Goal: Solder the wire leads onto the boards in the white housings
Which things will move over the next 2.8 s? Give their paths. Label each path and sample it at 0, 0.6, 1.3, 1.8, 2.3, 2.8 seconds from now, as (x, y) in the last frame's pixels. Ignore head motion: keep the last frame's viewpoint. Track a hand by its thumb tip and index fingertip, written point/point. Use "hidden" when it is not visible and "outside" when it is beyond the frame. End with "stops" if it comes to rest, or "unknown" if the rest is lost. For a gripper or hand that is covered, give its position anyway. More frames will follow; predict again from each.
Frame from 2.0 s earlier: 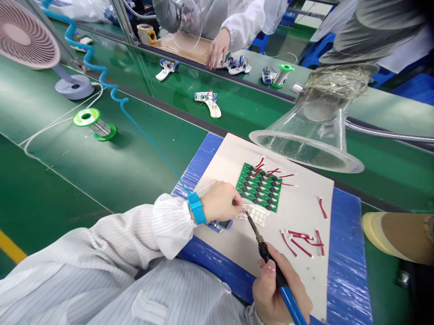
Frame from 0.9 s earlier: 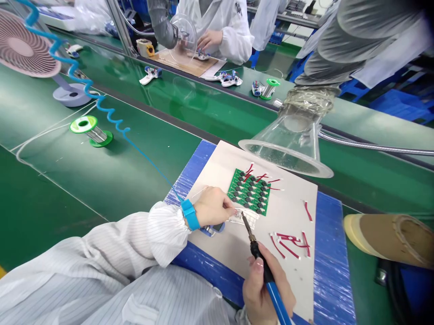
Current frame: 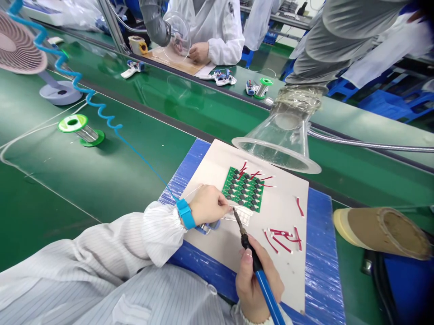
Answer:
blue-handled soldering iron: (256, 266) (258, 263) (262, 263) (266, 263) (269, 261) (275, 259)
white housing with circuit board: (222, 218) (222, 218) (223, 215) (217, 208) (125, 71) (125, 71)
left hand: (228, 207)/(228, 212) (229, 207)/(227, 214) (225, 225)/(228, 210) (208, 211)/(207, 203) (196, 116)/(189, 102) (224, 189)/(229, 187)
right hand: (247, 252)/(248, 239) (251, 253)/(251, 241) (259, 259)/(256, 243) (265, 261)/(260, 244) (268, 258)/(263, 241) (271, 254)/(270, 240)

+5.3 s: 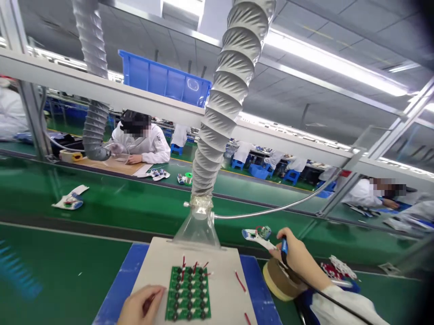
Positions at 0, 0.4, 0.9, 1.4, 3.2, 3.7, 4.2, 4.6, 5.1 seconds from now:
blue-handled soldering iron: (284, 250) outside outside outside hidden outside outside outside outside
white housing with circuit board: (260, 237) outside outside outside outside stops
right hand: (273, 249)/(278, 238) outside outside outside unknown

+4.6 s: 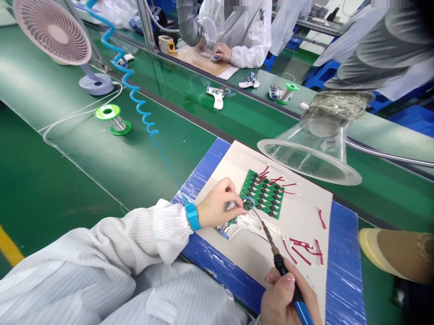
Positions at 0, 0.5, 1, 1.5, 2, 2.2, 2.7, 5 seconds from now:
blue-handled soldering iron: (285, 274) (283, 271) (285, 272) (285, 270) (270, 258) (270, 257) (308, 278) hidden
left hand: (247, 212)/(242, 209) (250, 213)/(241, 212) (252, 214)/(242, 212) (240, 196)/(260, 199) (249, 205)/(247, 212) (246, 217)/(241, 217) (256, 216)/(255, 218) (253, 224)/(250, 227)
right hand: (288, 272)/(283, 260) (284, 269)/(282, 258) (286, 270)/(284, 258) (277, 252)/(278, 238) (267, 254)/(269, 232) (263, 254)/(269, 232) (294, 265)/(299, 253) unknown

